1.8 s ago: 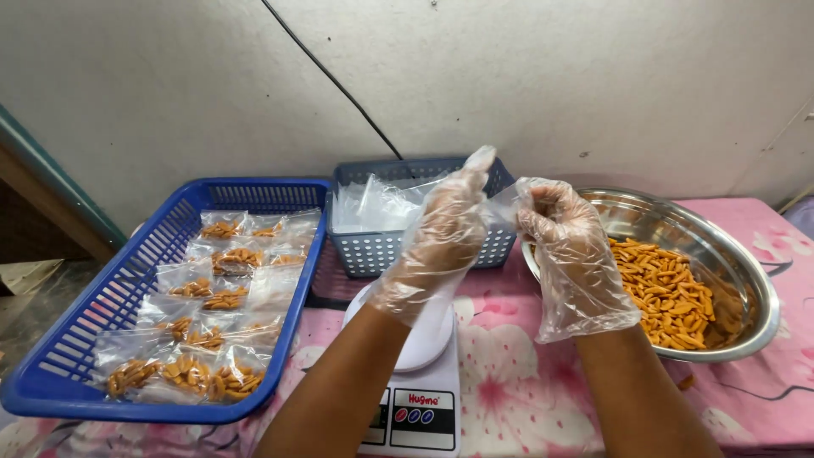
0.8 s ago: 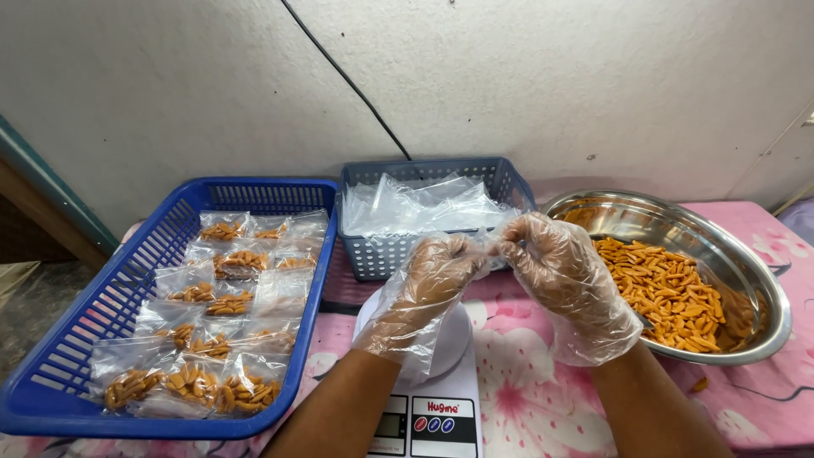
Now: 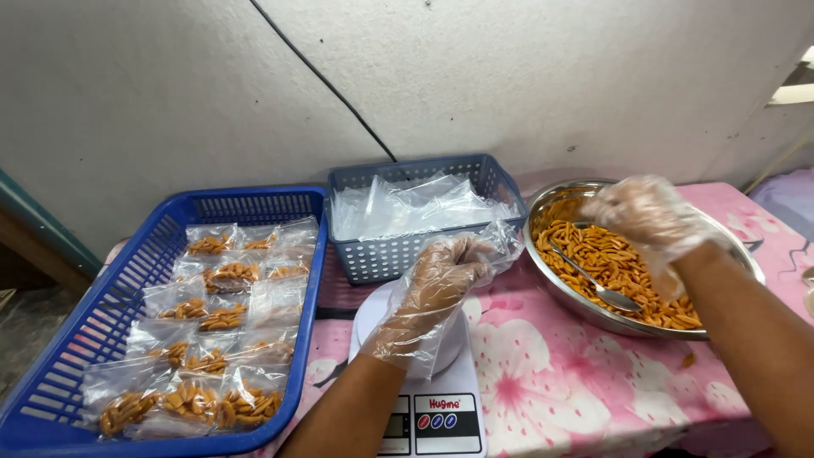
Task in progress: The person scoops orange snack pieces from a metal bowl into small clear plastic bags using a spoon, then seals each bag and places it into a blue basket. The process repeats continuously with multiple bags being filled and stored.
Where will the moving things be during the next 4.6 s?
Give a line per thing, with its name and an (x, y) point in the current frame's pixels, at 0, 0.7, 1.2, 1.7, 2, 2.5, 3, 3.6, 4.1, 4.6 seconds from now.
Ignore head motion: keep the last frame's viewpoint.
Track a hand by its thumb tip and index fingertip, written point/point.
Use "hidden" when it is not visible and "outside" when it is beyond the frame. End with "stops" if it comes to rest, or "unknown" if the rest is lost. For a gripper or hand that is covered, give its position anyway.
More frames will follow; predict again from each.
small clear plastic bag: (496, 246) (499, 253) (505, 258) (512, 265) (511, 266) (506, 261) (502, 264) (503, 270) stops
metal spoon: (598, 286) (637, 221) (629, 257) (626, 239) (588, 207) (537, 208) (612, 232) (618, 256) (582, 206) (560, 215)
left hand: (486, 272)/(495, 257) (489, 275)/(498, 266) (503, 274)/(504, 268) (507, 295)/(515, 279) (499, 297)/(518, 281) (528, 284)/(524, 272) (507, 303)/(517, 267) (510, 308)/(522, 277) (508, 315)/(527, 286) (505, 309)/(529, 273)
right hand: (596, 209)/(588, 224) (668, 167)/(659, 174) (631, 222)/(624, 235) (634, 203)/(634, 209) (606, 170)/(596, 191) (547, 153)/(540, 157) (631, 176)/(628, 189) (639, 216)/(632, 223) (623, 158)/(604, 178) (601, 155)/(606, 154)

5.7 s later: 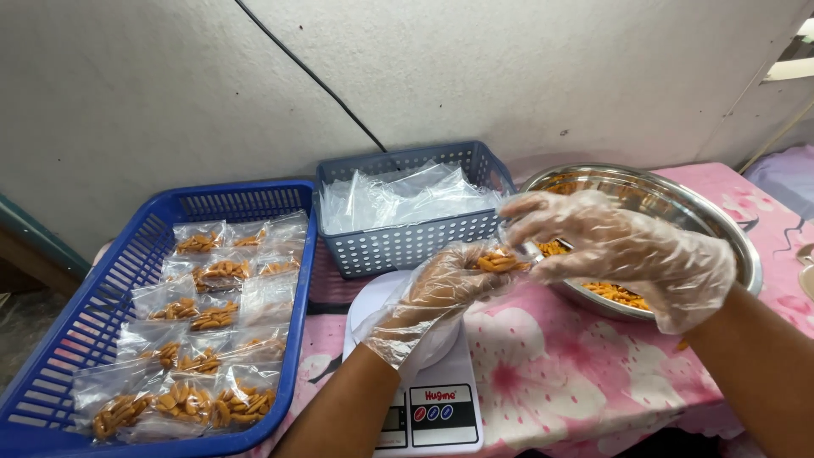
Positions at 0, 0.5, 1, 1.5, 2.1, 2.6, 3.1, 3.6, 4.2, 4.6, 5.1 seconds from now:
small clear plastic bag: (502, 258) (510, 259) (492, 306) (458, 259) (477, 245) (481, 241) (469, 252) (481, 256) (474, 261) stops
left hand: (509, 281)/(520, 269) (522, 294)/(529, 276) (514, 277)/(522, 281) (466, 212)/(467, 204) (464, 233)/(437, 188) (455, 241)/(459, 202) (442, 244)/(447, 220) (434, 228)/(447, 218) (434, 230)/(453, 214) (441, 233)/(456, 216) (463, 263)/(453, 213)
right hand: (687, 318)/(534, 265) (580, 74)/(592, 80) (721, 27)/outside (471, 249)/(471, 252) (493, 227)/(520, 153) (495, 231)/(494, 213) (484, 237)/(488, 239) (509, 234)/(511, 232) (490, 238)/(487, 237) (495, 233)/(494, 234) (493, 238)/(496, 235)

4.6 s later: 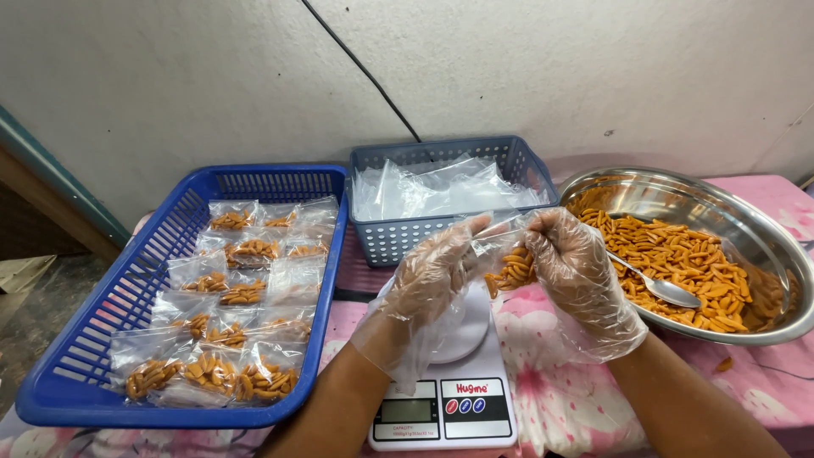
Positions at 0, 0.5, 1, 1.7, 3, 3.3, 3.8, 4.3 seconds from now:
small clear plastic bag: (507, 258) (509, 260) (503, 252) (506, 257) (506, 251) (495, 252) (505, 254) (534, 247)
left hand: (475, 226)/(489, 211) (494, 259)/(487, 208) (481, 246)/(475, 194) (491, 246)/(475, 230) (492, 254)/(477, 205) (470, 252)/(470, 237) (525, 278)/(517, 243) (482, 228)/(494, 206)
right hand: (530, 231)/(528, 232) (528, 236)/(531, 233) (516, 248)/(536, 190) (512, 240)/(514, 211) (519, 235)/(520, 206) (513, 240)/(505, 233) (529, 231)/(529, 237) (559, 212)/(550, 219)

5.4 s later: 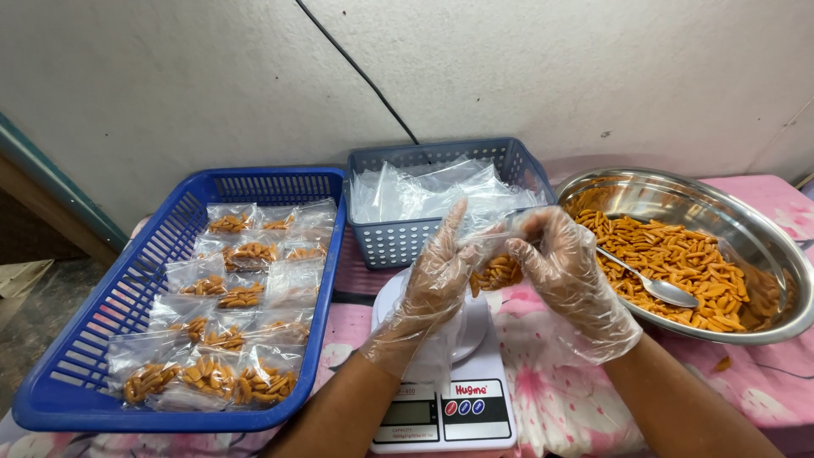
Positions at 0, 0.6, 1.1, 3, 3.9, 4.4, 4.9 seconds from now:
small clear plastic bag: (496, 261) (493, 256) (504, 264) (227, 293) (244, 297) stops
left hand: (477, 248)/(467, 197) (479, 250)/(480, 211) (480, 262)/(491, 250) (221, 282)/(238, 255) (248, 303)/(260, 274) (257, 228)/(253, 239) (418, 189)/(416, 188)
right hand: (504, 240)/(512, 230) (510, 248)/(504, 218) (512, 234)/(515, 242) (515, 240)/(510, 228) (511, 242)/(506, 230) (523, 233)/(517, 222) (556, 214)/(550, 207)

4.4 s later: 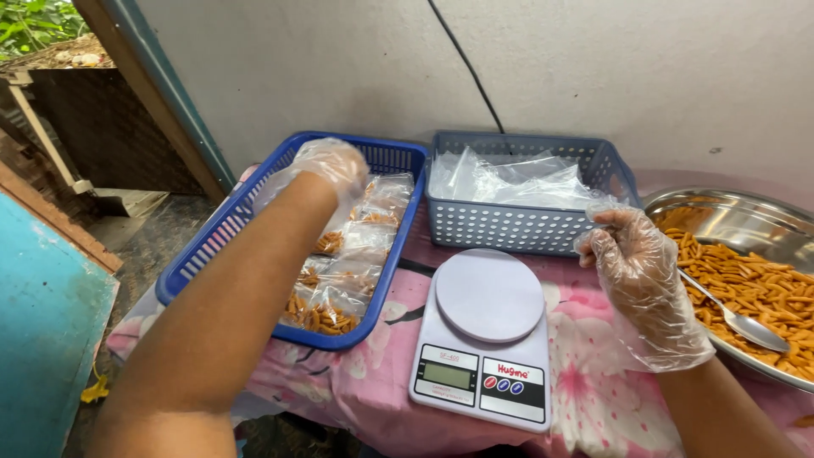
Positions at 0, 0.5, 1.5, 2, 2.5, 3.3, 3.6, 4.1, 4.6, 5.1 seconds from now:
metal spoon: (728, 314) (728, 314) (728, 314) (728, 314) (728, 314) (728, 314) (728, 314) (728, 314) (728, 314) (739, 249)
small clear plastic bag: hidden hidden hidden (510, 138) (622, 185) (587, 195) (593, 251) (653, 287) (631, 274) (620, 267)
left hand: (347, 185)/(341, 195) (497, 174)/(495, 173) (462, 172)/(468, 177) (508, 131)/(500, 136) (610, 183)/(605, 173) (477, 145)/(474, 142) (498, 142)/(485, 138) (688, 206)/(664, 219) (632, 299)/(643, 288) (616, 281)/(622, 293)
right hand: (600, 232)/(595, 220) (640, 217)/(635, 209) (626, 224)/(615, 221) (617, 223)/(611, 220) (628, 216)/(657, 189) (664, 231)/(661, 230) (801, 275)/(783, 280) (709, 263)/(700, 284) (705, 245)/(718, 254) (746, 224)/(736, 217)

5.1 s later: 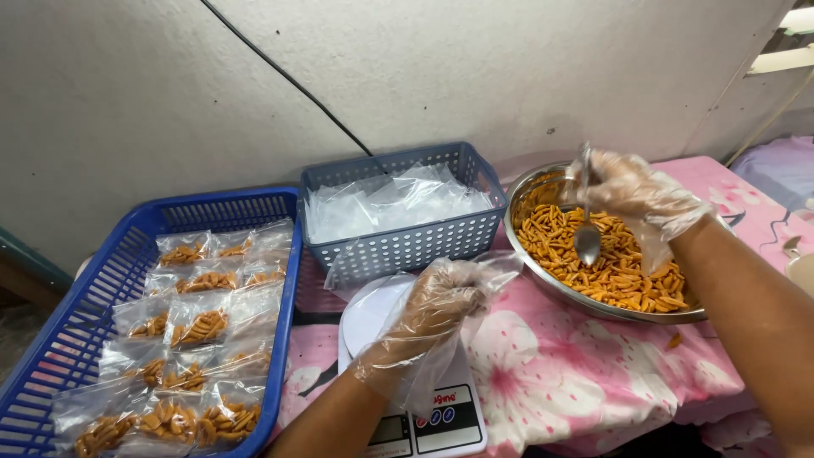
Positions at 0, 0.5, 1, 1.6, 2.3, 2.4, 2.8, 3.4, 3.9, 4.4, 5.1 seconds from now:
metal spoon: (586, 216) (580, 177) (565, 231) (591, 197) (520, 197) (516, 197) (507, 212) (589, 236) (604, 233) (552, 203) (575, 255)
left hand: (494, 290)/(506, 292) (494, 281)/(482, 300) (503, 293)/(500, 283) (498, 300)/(493, 291) (505, 292)/(499, 275) (506, 295)/(501, 271) (508, 302)/(503, 268) (493, 306)/(506, 258) (495, 308)/(505, 262) stops
right hand: (584, 195)/(576, 190) (594, 127)/(587, 137) (577, 200)/(556, 217) (601, 166)/(597, 177) (524, 158)/(524, 160) (528, 154)/(524, 159) (525, 169)/(516, 175) (594, 189)/(588, 196) (620, 191)/(620, 197) (584, 155)/(580, 157) (560, 217)/(549, 185)

